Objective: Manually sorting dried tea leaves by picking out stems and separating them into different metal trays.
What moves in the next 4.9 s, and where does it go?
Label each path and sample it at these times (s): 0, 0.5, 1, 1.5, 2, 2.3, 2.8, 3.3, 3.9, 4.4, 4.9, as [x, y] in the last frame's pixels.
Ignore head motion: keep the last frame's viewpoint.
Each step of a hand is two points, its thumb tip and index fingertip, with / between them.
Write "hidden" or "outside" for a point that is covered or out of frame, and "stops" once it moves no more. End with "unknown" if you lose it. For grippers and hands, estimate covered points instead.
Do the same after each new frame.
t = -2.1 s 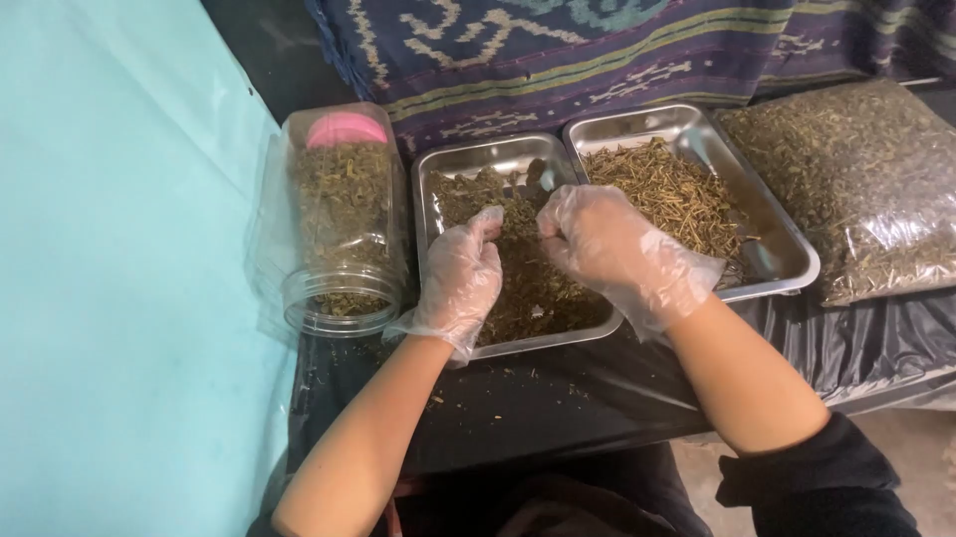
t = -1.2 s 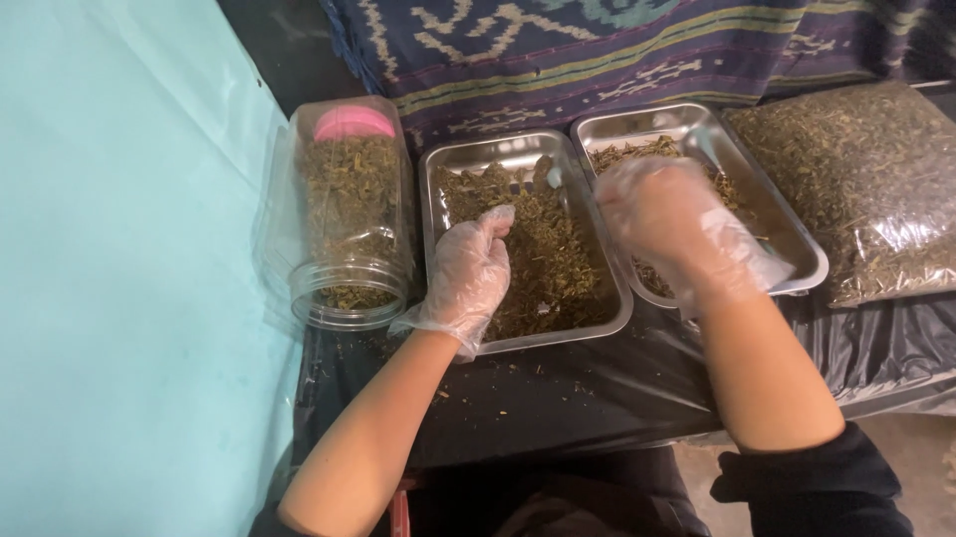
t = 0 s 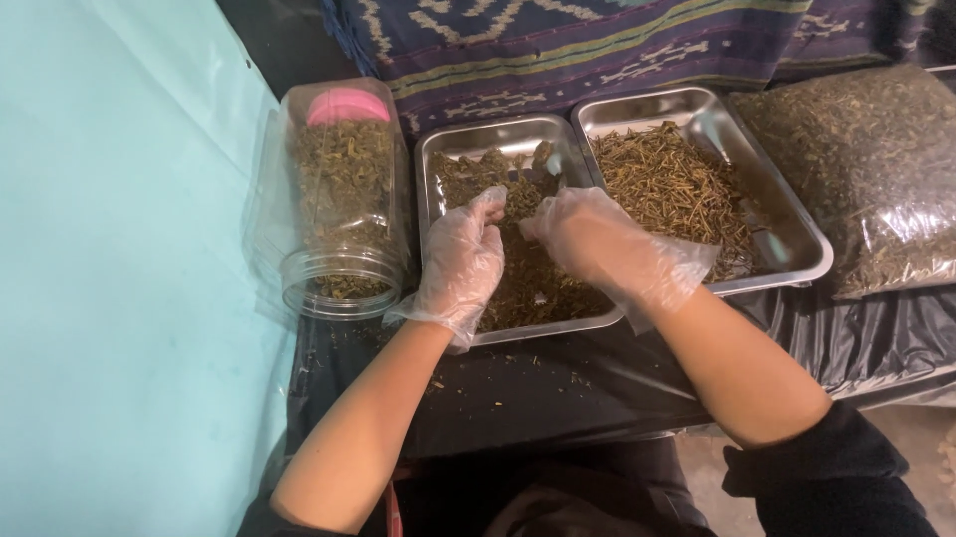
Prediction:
left hand: [494, 227]/[505, 197] [493, 227]/[502, 198] [497, 227]/[503, 200] [487, 219]/[491, 195] [490, 218]/[492, 192] [491, 220]/[495, 193] [538, 227]/[536, 199] [501, 213]/[501, 186] [489, 217]/[491, 184] [485, 214]/[485, 188] [487, 208]/[490, 191]
right hand: [539, 237]/[540, 246] [551, 244]/[548, 240] [640, 159]/[655, 168] [574, 243]/[572, 251] [552, 223]/[558, 234] [553, 225]/[540, 229] [534, 218]/[528, 221] [605, 203]/[577, 183] [567, 229]/[534, 217] [530, 255]/[529, 256] [523, 247]/[509, 258]

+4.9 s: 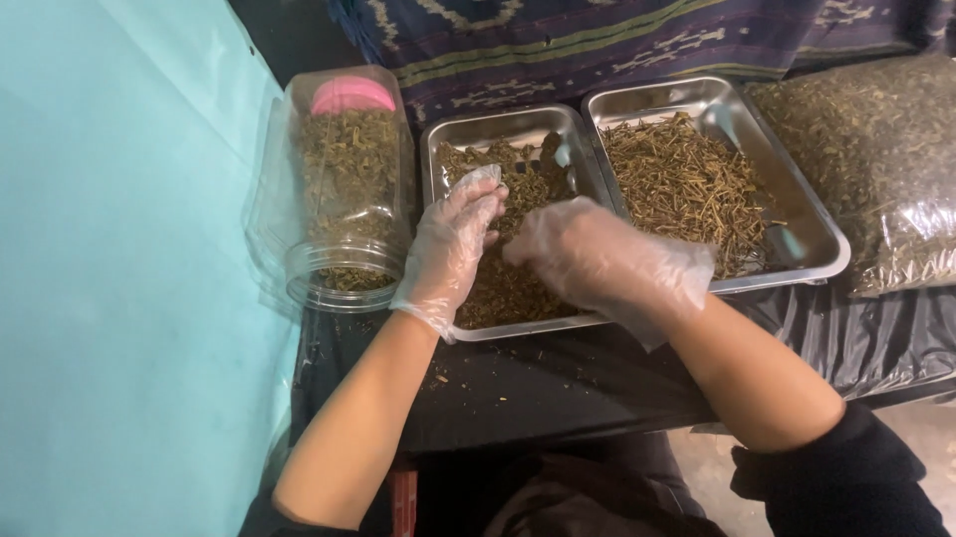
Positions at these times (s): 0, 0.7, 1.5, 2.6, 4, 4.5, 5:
left hand: [495, 200]/[498, 183] [489, 202]/[494, 182] [445, 185]/[483, 166] [493, 188]/[500, 177] [537, 223]/[539, 211] [526, 217]/[534, 212] [489, 185]/[497, 173]
right hand: [531, 241]/[516, 252] [591, 229]/[580, 234] [536, 239]/[525, 248] [546, 244]/[544, 257] [534, 225]/[509, 230] [535, 222]/[518, 218] [554, 247]/[552, 255]

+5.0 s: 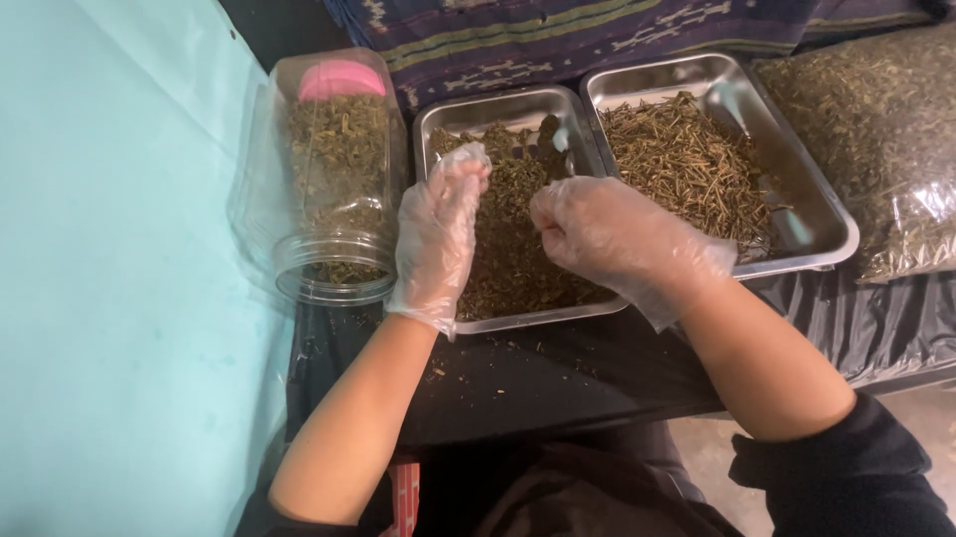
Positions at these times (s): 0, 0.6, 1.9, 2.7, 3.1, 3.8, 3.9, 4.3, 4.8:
left hand: [481, 171]/[490, 159] [472, 170]/[490, 161] [471, 174]/[480, 159] [459, 172]/[482, 166] [456, 173]/[485, 164] [466, 181]/[492, 181] [470, 181]/[493, 182] [498, 189]/[510, 173] [503, 192]/[508, 181]
right hand: [550, 236]/[549, 243] [550, 255]/[546, 257] [571, 195]/[576, 210] [498, 286]/[470, 283] [554, 211]/[548, 216] [573, 192]/[551, 198] [568, 194]/[554, 199] [552, 245]/[524, 228] [555, 217]/[523, 198]

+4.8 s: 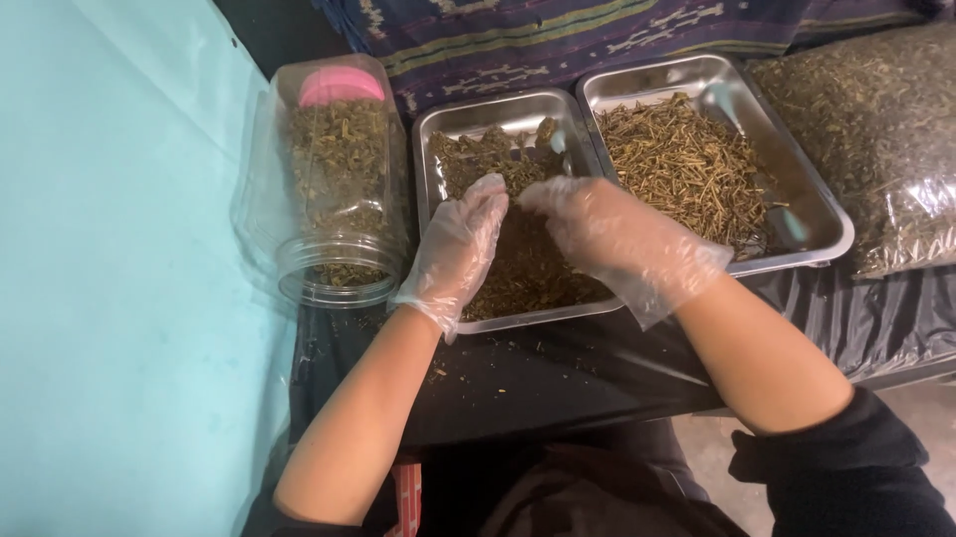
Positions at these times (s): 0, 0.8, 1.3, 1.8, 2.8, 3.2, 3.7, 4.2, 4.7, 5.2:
left hand: [502, 194]/[507, 184] [499, 186]/[499, 174] [492, 185]/[494, 175] [482, 180]/[487, 166] [486, 184]/[491, 167] [489, 187]/[492, 170] stops
right hand: [553, 218]/[522, 200] [546, 227]/[537, 219] [536, 213]/[536, 212] [575, 174]/[562, 188] [567, 204]/[549, 202] [611, 166]/[573, 171] [582, 239]/[574, 222] [571, 254]/[567, 251] [543, 233]/[553, 234] [550, 208]/[541, 215]

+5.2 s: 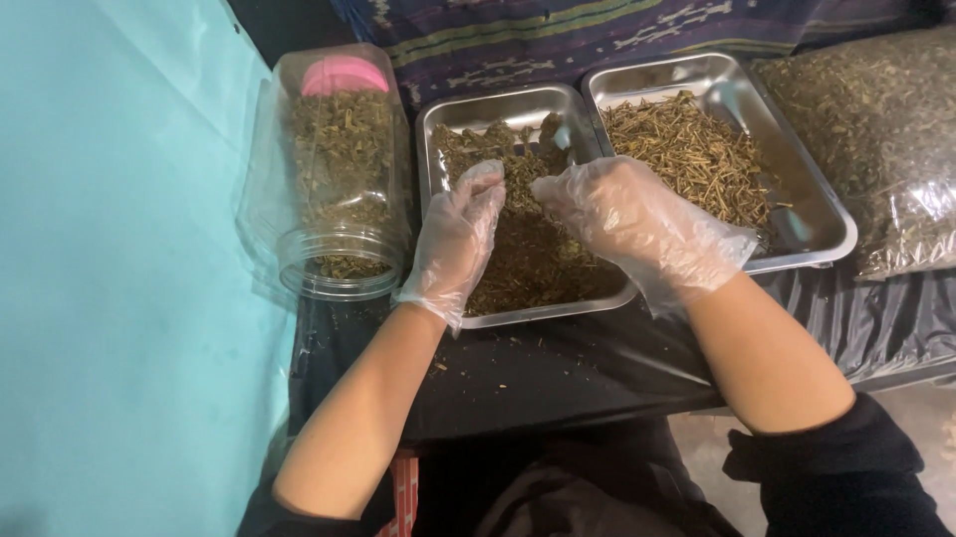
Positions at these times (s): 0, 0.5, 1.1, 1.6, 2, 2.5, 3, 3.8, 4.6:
left hand: [500, 184]/[503, 169] [501, 186]/[503, 172] [505, 189]/[506, 171] [505, 188]/[504, 168] [508, 188]/[507, 170] [506, 186]/[504, 171] [516, 200]/[514, 181] [510, 198]/[512, 182] [514, 202]/[520, 182]
right hand: [555, 203]/[546, 210] [563, 210]/[558, 217] [554, 238]/[548, 236] [563, 216]/[562, 206] [568, 241]/[554, 227] [562, 246]/[557, 240] [556, 253]/[564, 254] [618, 176]/[623, 202] [538, 227]/[522, 235]

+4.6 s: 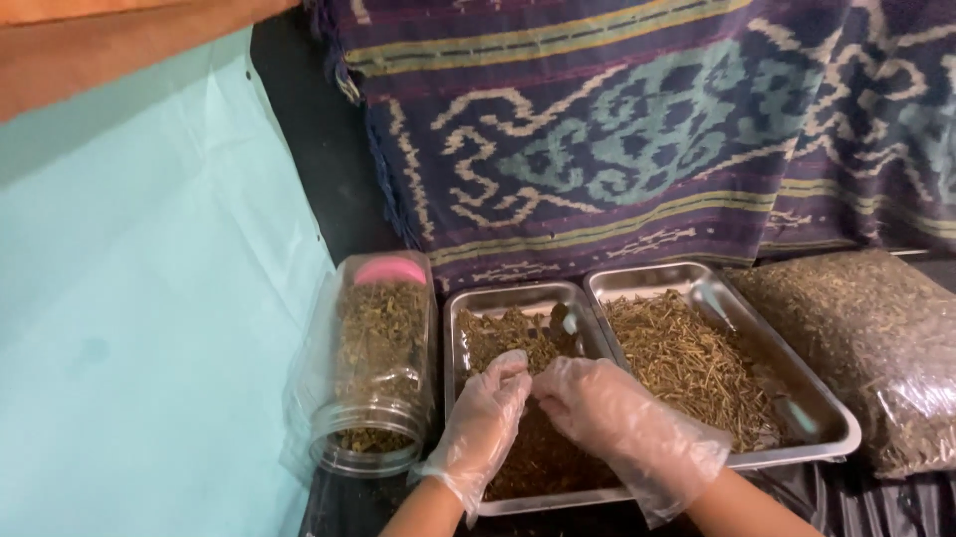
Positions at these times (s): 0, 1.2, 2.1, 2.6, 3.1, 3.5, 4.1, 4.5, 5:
handful of dried tea leaves: hidden hidden hidden hidden hidden hidden [496, 386] [506, 394] [524, 406]
left hand: [528, 378]/[532, 360] [529, 383]/[526, 365] [530, 384]/[530, 367] [568, 428]/[519, 358] [526, 439]/[526, 361] [524, 392]/[523, 349] [481, 350]/[512, 329] [482, 347]/[511, 336] [499, 371]/[549, 359]
right hand: [550, 402]/[536, 409] [586, 397]/[567, 420] [566, 426]/[548, 422] [579, 385]/[566, 348] [601, 402]/[542, 373] [577, 380]/[559, 346] [544, 457]/[484, 409] [575, 420]/[534, 411] [525, 411]/[496, 379]

